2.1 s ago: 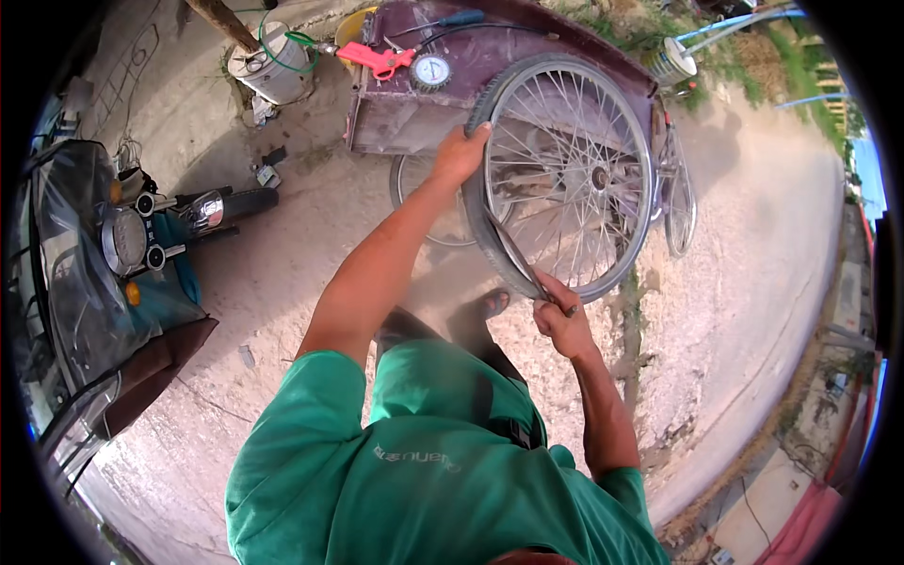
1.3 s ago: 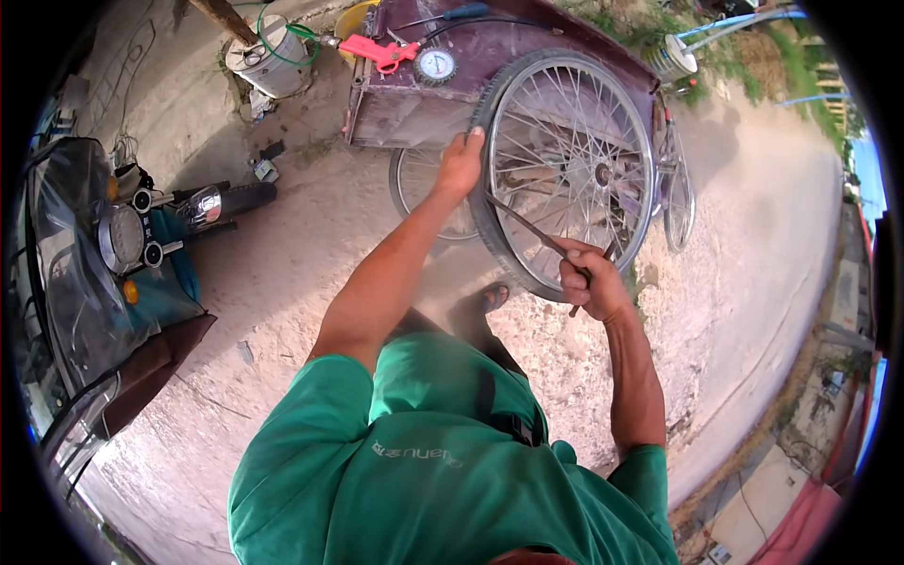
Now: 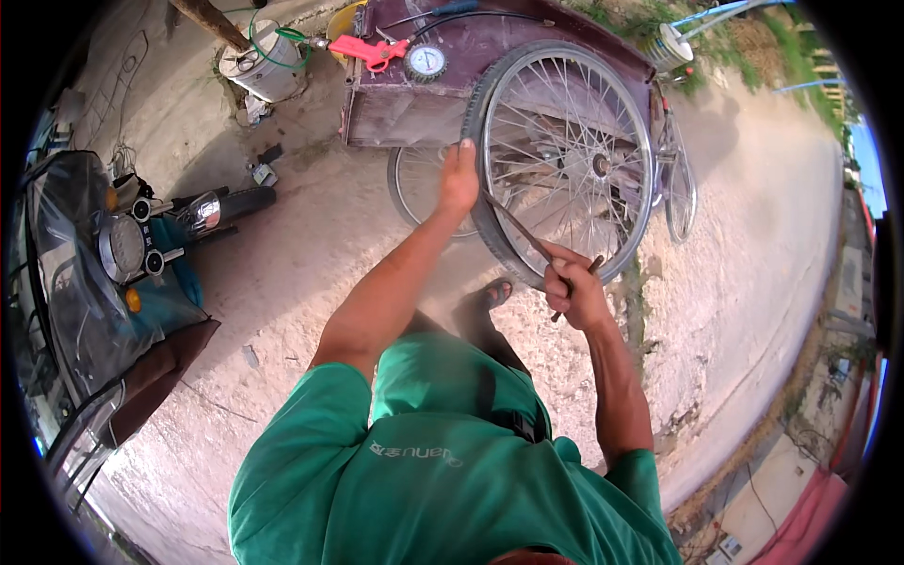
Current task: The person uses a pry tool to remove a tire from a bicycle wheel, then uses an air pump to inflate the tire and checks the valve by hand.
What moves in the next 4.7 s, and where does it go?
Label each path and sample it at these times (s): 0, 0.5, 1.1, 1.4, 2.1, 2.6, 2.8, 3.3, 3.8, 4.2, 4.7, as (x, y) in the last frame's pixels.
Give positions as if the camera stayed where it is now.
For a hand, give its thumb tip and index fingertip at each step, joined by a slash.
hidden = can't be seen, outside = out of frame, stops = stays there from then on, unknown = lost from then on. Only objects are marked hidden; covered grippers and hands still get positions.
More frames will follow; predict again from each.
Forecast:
T-handled metal pry bar: (528, 237) (530, 240) (498, 266) (516, 229) (522, 227) (504, 240) (492, 240) (535, 208) (550, 205) (501, 261) (537, 227)
left hand: (462, 142)/(465, 150) (474, 145)/(470, 154) (481, 116)/(471, 128) (482, 115)/(475, 129) (477, 117)/(471, 133) (483, 120)/(478, 138) (482, 123)/(480, 138) (483, 122)/(480, 137) (481, 124)/(475, 133) (476, 132)/(472, 141) unknown
right hand: (557, 265)/(538, 247) (559, 270)/(541, 250) (484, 293)/(502, 255) (531, 263)/(522, 236) (543, 259)/(529, 240) (500, 297)/(517, 250) (471, 293)/(500, 249) (574, 195)/(542, 221) (592, 188)/(554, 214) (481, 296)/(503, 252) (571, 244)/(536, 229)

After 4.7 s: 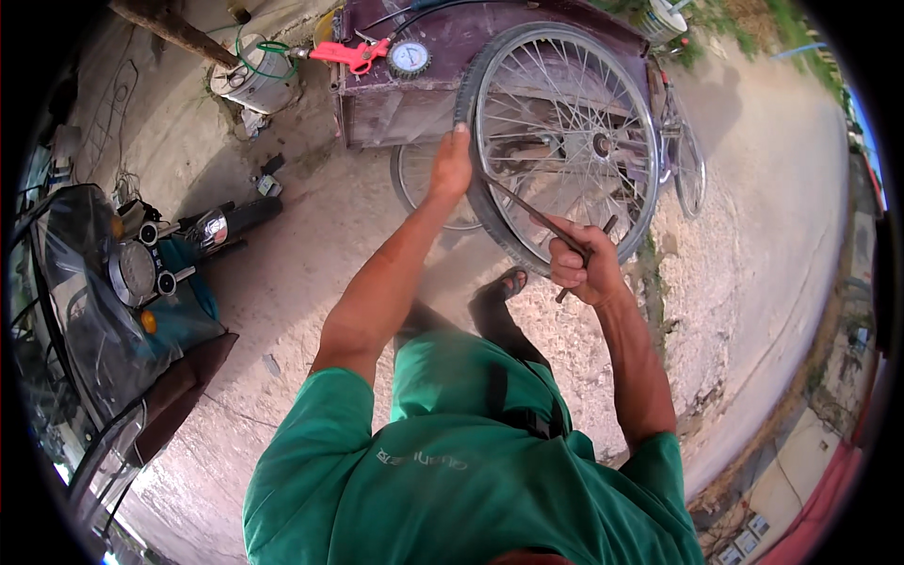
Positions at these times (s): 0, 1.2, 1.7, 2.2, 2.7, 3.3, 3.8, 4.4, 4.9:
T-handled metal pry bar: (535, 215) (509, 262) (524, 232) (499, 255) (527, 212) (525, 260) (504, 266) (542, 229) (507, 261)
right hand: (572, 229)/(535, 217) (504, 300)/(515, 250) (556, 270)/(537, 237) (486, 297)/(504, 250) (566, 230)/(534, 217) (528, 302)/(533, 250) (491, 302)/(511, 257) (585, 249)/(554, 229) (497, 306)/(516, 257)

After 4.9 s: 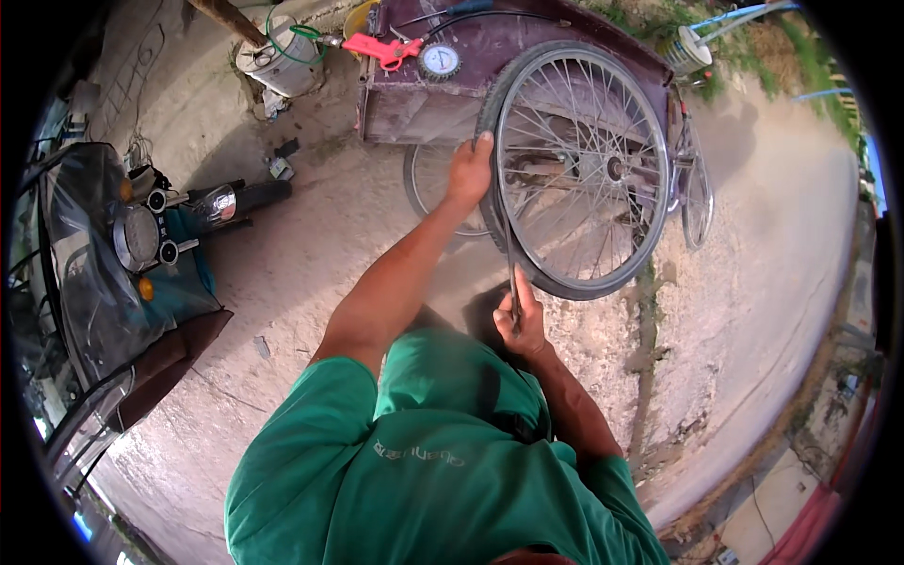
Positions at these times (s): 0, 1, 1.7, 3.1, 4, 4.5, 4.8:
T-handled metal pry bar: (511, 271) (528, 239) (508, 270) (532, 240) (515, 275) (538, 239) (549, 229)
right hand: (497, 313)/(520, 268) (554, 275)/(541, 249) (496, 310)/(516, 264) (550, 277)/(537, 245) (501, 313)/(519, 266) (563, 282)/(546, 248) (586, 247)/(558, 233)

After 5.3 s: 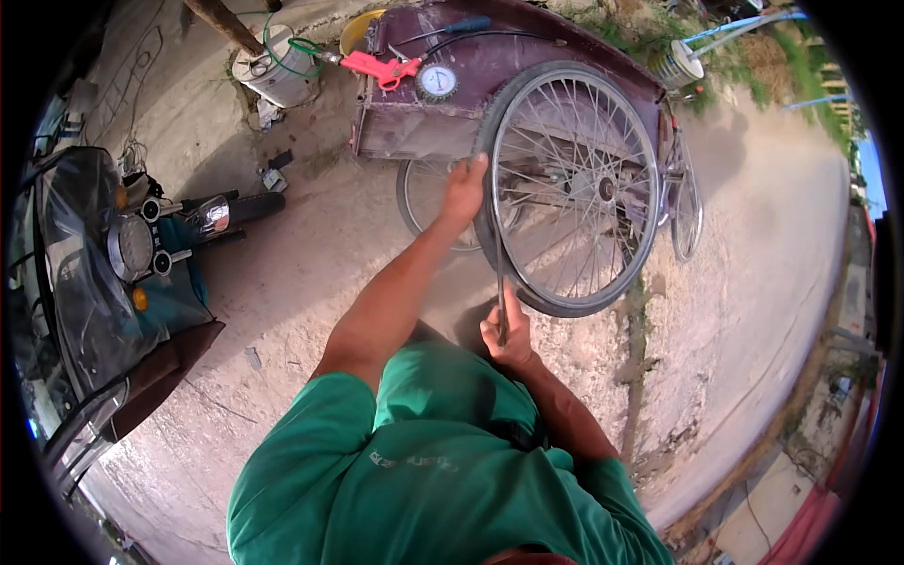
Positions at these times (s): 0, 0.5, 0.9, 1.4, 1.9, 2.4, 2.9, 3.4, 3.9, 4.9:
T-handled metal pry bar: (500, 287) (512, 256) (528, 249) (506, 281) (508, 234) (514, 234) (518, 236) (525, 265) (590, 286) (445, 282)
left hand: (480, 156)/(483, 168) (477, 156)/(483, 165) (480, 157)/(483, 166) (484, 153)/(472, 165) (474, 147)/(476, 158) (473, 149)/(485, 159) (472, 155)/(484, 164) (481, 196)/(483, 204) (481, 144)/(479, 160) (422, 279)/(417, 276)
right hand: (486, 324)/(506, 278) (522, 308)/(519, 264) (551, 277)/(537, 253) (494, 315)/(507, 269) (514, 277)/(509, 240) (522, 271)/(518, 239) (537, 263)/(517, 236) (543, 310)/(536, 279) (627, 363)/(610, 306) (460, 289)/(459, 275)

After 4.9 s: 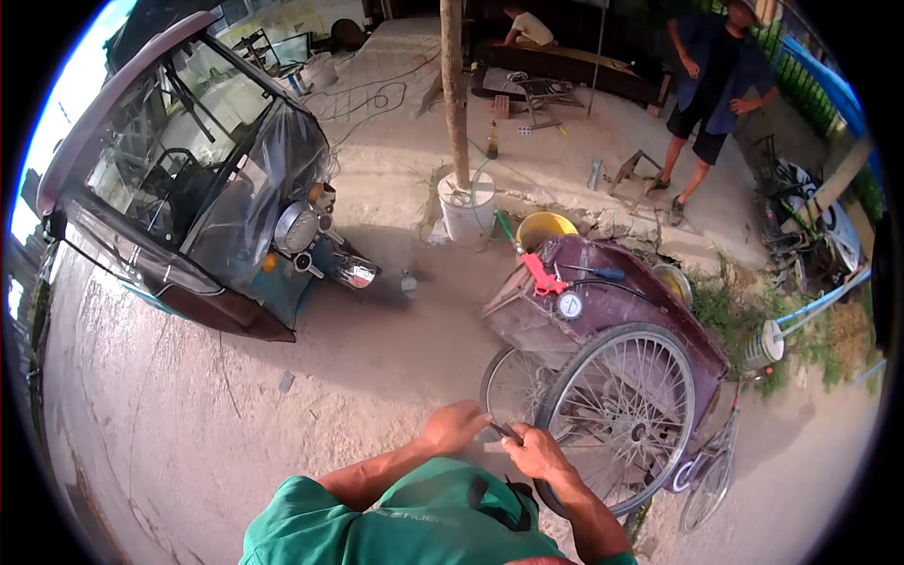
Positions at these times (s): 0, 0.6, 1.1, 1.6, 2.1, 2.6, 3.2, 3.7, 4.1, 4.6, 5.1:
T-handled metal pry bar: (504, 431) (472, 424) (438, 446) (433, 435) (436, 386) (436, 357) (428, 446) (471, 410) (535, 419) (508, 398) (532, 330)
left hand: (493, 419)/(489, 417) (467, 437)/(466, 440) (447, 466)/(442, 462) (437, 447)/(441, 452) (438, 371)/(446, 370) (419, 313)/(422, 300) (420, 383)/(412, 401) (447, 413)/(449, 414) (502, 420)/(502, 422) (477, 407)/(479, 405) (499, 333)/(499, 337)
right hand: (511, 439)/(516, 433) (596, 382)/(600, 367) (587, 393)/(602, 366) (582, 389)/(602, 368) (572, 396)/(595, 379) (567, 402)/(586, 387) (568, 396)/(588, 380) (562, 412)/(581, 391) (555, 442)/(564, 420) (554, 464)/(556, 444) (553, 462)/(556, 446)

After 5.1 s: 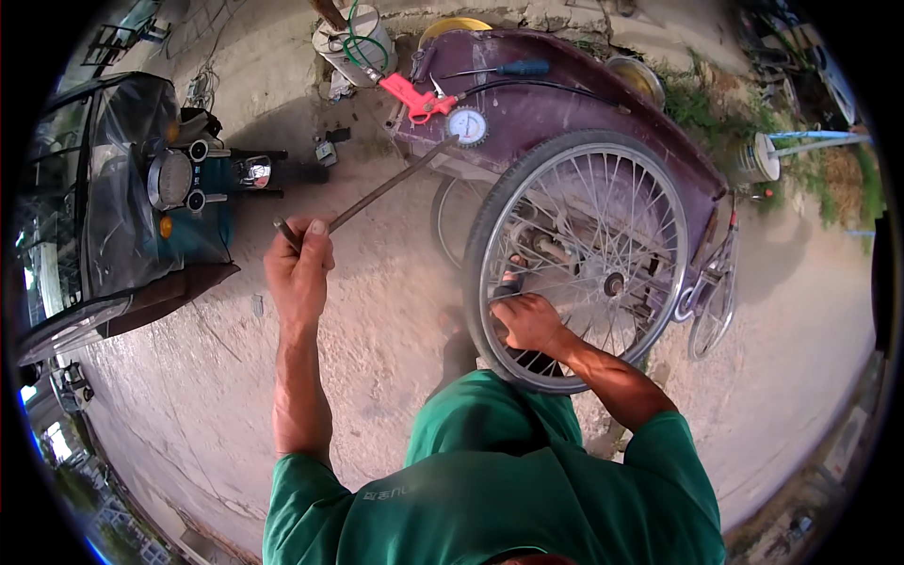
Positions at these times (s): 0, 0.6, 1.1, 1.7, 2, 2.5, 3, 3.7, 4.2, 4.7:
T-handled metal pry bar: (373, 195) (390, 327) (400, 299) (363, 287) (396, 278) (382, 285) (427, 295) (467, 251) (457, 255) (461, 257)
left hand: (319, 228)/(330, 228) (345, 335)/(355, 340) (355, 309)/(366, 319) (319, 300)/(331, 308) (355, 292)/(362, 301) (358, 303)/(364, 303) (405, 311)/(408, 310) (474, 258)/(474, 253) (469, 264)/(464, 264) (471, 268)/(470, 267)
right hand: (502, 330)/(498, 312) (494, 304)/(500, 274) (489, 276)/(503, 242) (495, 275)/(504, 244) (491, 275)/(502, 243) (492, 278)/(504, 243) (496, 253)/(491, 250) (501, 259)/(498, 255) (496, 266)/(494, 261) (511, 275)/(509, 264)

